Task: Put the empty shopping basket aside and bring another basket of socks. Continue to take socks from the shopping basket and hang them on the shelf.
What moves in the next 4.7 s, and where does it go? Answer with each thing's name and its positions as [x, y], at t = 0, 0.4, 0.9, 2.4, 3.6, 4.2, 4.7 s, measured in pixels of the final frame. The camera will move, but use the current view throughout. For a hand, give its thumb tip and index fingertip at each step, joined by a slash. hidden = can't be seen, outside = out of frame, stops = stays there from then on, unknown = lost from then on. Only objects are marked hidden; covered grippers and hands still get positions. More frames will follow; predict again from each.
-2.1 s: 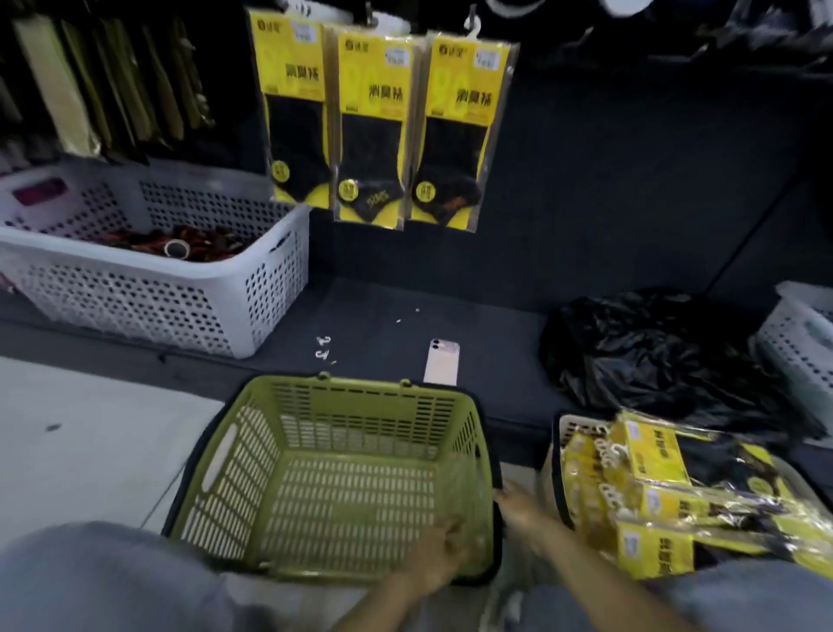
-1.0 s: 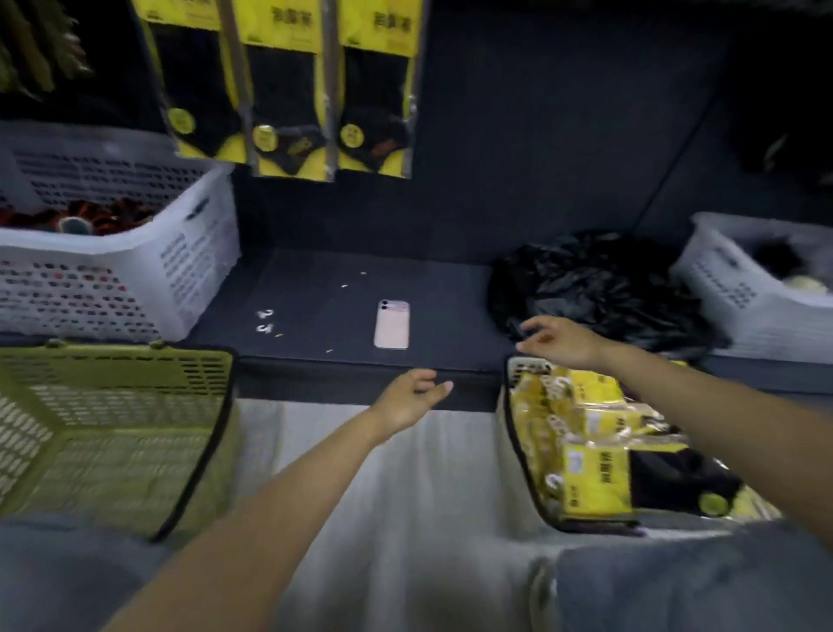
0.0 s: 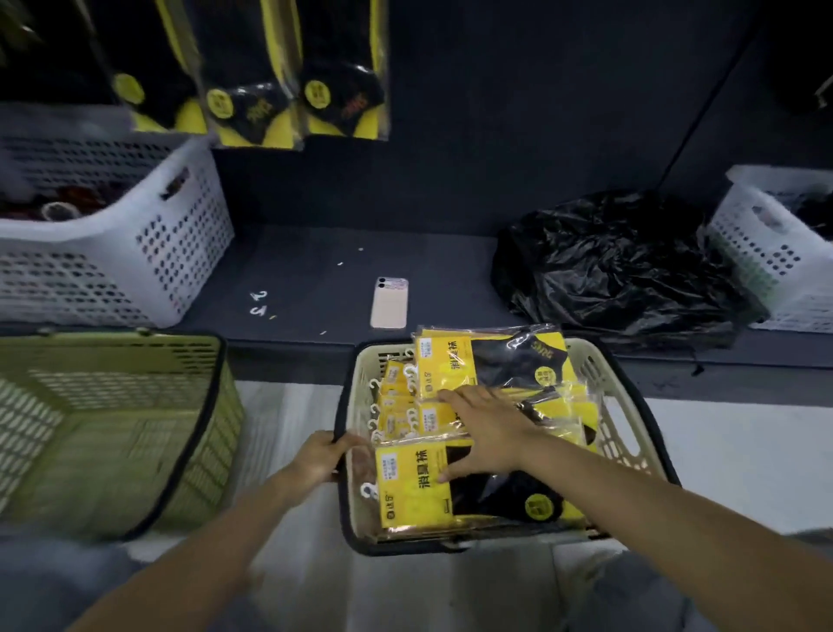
beige shopping basket of socks: [501, 440] [371, 446] [370, 455] hidden hidden hidden hidden
yellow pack of black socks: hidden hidden hidden [369, 51] outside hidden hidden
yellow pack of black socks with red logo: hidden hidden hidden [214, 107] [297, 117] [342, 28] outside
yellow pack of white socks: hidden hidden hidden hidden [212, 149] [212, 144] [253, 158]
left hand: [357, 429]/[361, 451] [221, 408]/[226, 434] [251, 427]/[249, 413] [165, 40]/[192, 71] [152, 54]/[195, 73] [126, 52]/[174, 81] [184, 56]/[215, 78]
right hand: [436, 477]/[435, 388] [288, 482]/[287, 404] [317, 500]/[329, 456] [404, 11]/[393, 15] [304, 62]/[306, 79] outside/[374, 18] [241, 85]/[282, 90]

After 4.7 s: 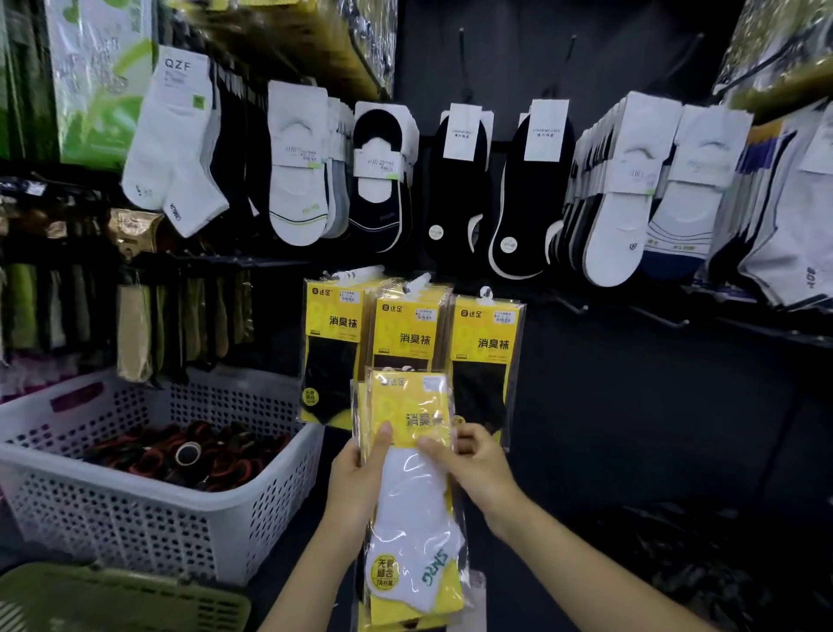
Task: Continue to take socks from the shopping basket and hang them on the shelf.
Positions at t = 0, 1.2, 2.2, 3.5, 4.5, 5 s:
yellow pack of white socks: [414, 495] [479, 379] hidden hidden hidden hidden
yellow pack of black socks with red logo: hidden [388, 481] [480, 383] hidden hidden hidden
yellow pack of black socks: hidden [332, 413] [360, 467] [484, 400] [467, 344] [467, 344]
left hand: [388, 422]/[399, 429] [362, 418]/[349, 411] [334, 409]/[340, 405] [440, 429]/[443, 410] outside outside
right hand: [419, 440]/[440, 435] [506, 398]/[514, 408] [500, 340]/[495, 335] [510, 353]/[504, 369] outside outside

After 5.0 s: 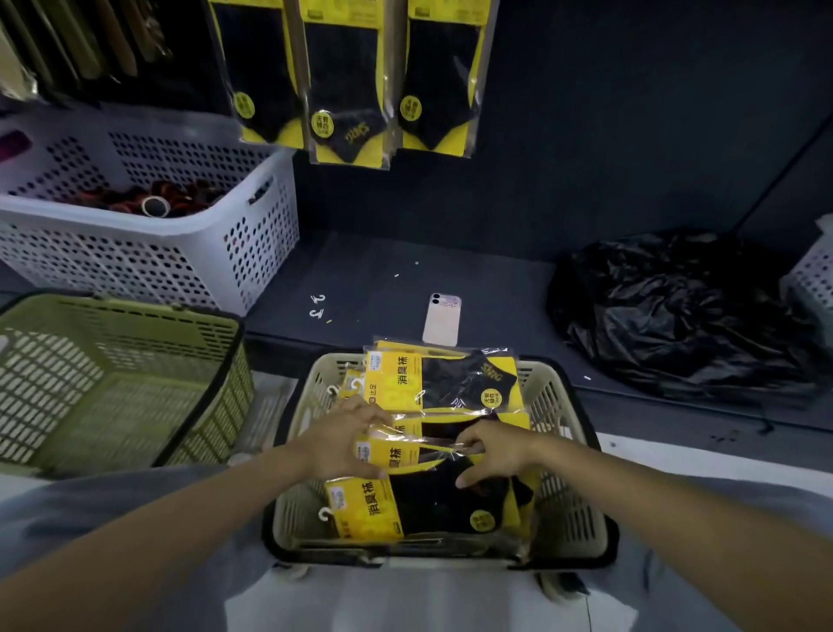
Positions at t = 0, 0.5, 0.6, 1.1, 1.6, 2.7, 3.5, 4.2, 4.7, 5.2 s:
yellow pack of black socks with red logo: [423, 499] [403, 267] [406, 251] [451, 320] [435, 101] outside outside hidden hidden hidden
yellow pack of black socks with yellow logo: hidden hidden hidden hidden [353, 150] [329, 143] [468, 66] [436, 13] hidden hidden
yellow pack of gray socks with black logo: hidden hidden hidden hidden hidden hidden [317, 153] [346, 158] [460, 92] [450, 96]
left hand: [391, 474]/[397, 417] [408, 288]/[402, 289] [415, 275]/[413, 265] [432, 315]/[433, 285] [338, 77]/[362, 93] [289, 50]/[305, 66] [241, 55]/[276, 77] [284, 57]/[316, 86] [365, 72]/[392, 63] [376, 87]/[399, 81]
right hand: [451, 480]/[449, 448] [461, 315]/[458, 301] [456, 316]/[456, 288] [457, 303]/[487, 286] [479, 94]/[464, 80] [407, 60]/[405, 80] outside [438, 53]/[436, 67] [492, 14]/[479, 14] [471, 37]/[465, 46]

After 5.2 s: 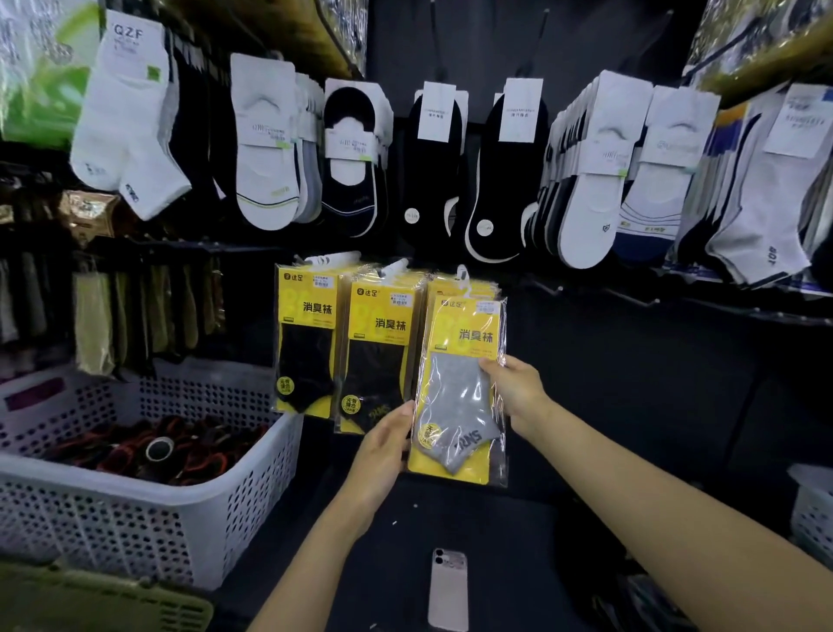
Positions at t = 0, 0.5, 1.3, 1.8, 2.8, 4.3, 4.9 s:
yellow pack of gray socks with black logo: [459, 388] [456, 376] [450, 358] stops
yellow pack of black socks: hidden hidden hidden hidden hidden outside [475, 573]
left hand: [412, 407]/[430, 402] [415, 400]/[424, 390] [411, 617]/[393, 601] outside outside [280, 609]/[285, 626] [463, 572]/[447, 551]
right hand: [479, 362]/[474, 365] [479, 347]/[473, 352] outside outside [531, 610]/[527, 609] outside [488, 592]/[488, 563]

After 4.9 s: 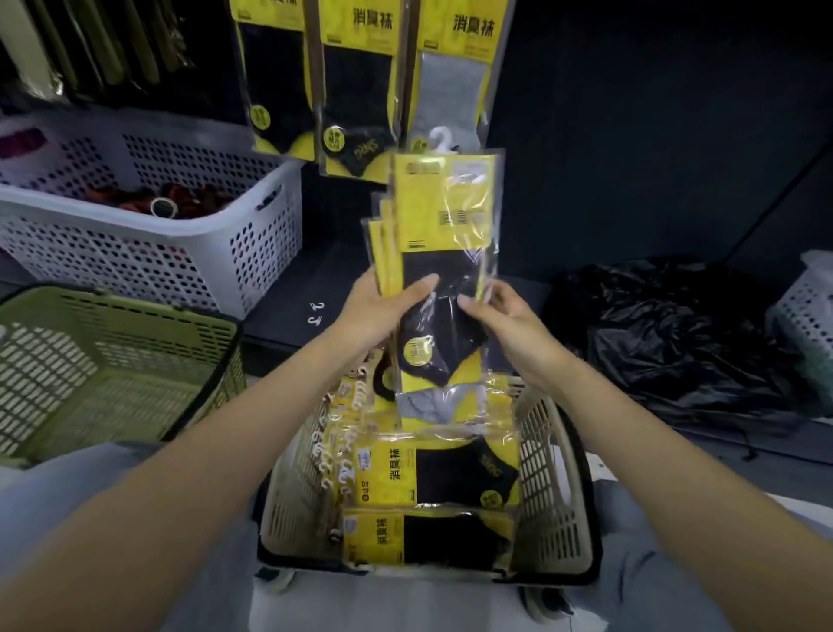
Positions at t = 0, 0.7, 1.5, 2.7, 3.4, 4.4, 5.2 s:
yellow pack of black socks: [442, 274] [453, 308] [477, 94] outside hidden hidden hidden
yellow pack of plain gray socks: [440, 397] [392, 286] [332, 148] [435, 175] [454, 97] [420, 63] hidden
yellow pack of black socks with yellow logo: hidden hidden hidden [349, 170] [327, 167] [476, 105] [453, 70]
yellow pack of black socks with yellow logo: hidden hidden hidden hidden hidden [252, 48] [233, 42]
left hand: [434, 278]/[423, 267] [438, 329]/[431, 298] [279, 75]/[286, 93] [326, 94]/[335, 102] [265, 82]/[276, 104] [292, 87]/[304, 106] [282, 86]/[271, 100]
right hand: [458, 300]/[462, 284] [458, 321]/[480, 284] [511, 85]/[506, 85] [444, 127]/[444, 135] [484, 100]/[486, 112] [508, 50]/[500, 46] [486, 87]/[504, 96]

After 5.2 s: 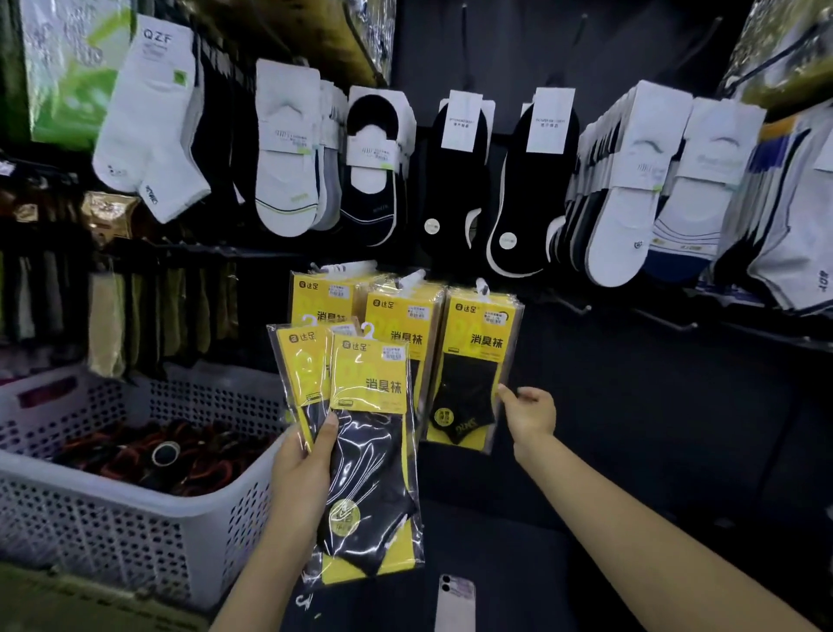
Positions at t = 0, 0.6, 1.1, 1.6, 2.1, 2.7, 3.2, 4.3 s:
yellow pack of black socks with yellow logo: [471, 370] [467, 332] hidden hidden hidden hidden hidden hidden
yellow pack of black socks: [370, 459] [513, 451] [474, 377] [483, 357] [483, 357] hidden hidden hidden
yellow pack of black socks with yellow logo: [302, 384] [369, 446] [360, 444] [405, 456] [486, 413] [464, 385] [456, 368] [456, 368]
left hand: [334, 410]/[325, 427] [354, 416]/[345, 404] [333, 407]/[338, 400] [388, 421]/[398, 418] [448, 437]/[446, 415] [443, 438]/[426, 416] outside/[452, 605] outside
right hand: [501, 385]/[515, 388] [529, 403]/[526, 398] [500, 358]/[503, 354] [465, 393]/[461, 401] [524, 388]/[514, 393] [489, 385]/[488, 406] [544, 614]/[535, 618] outside

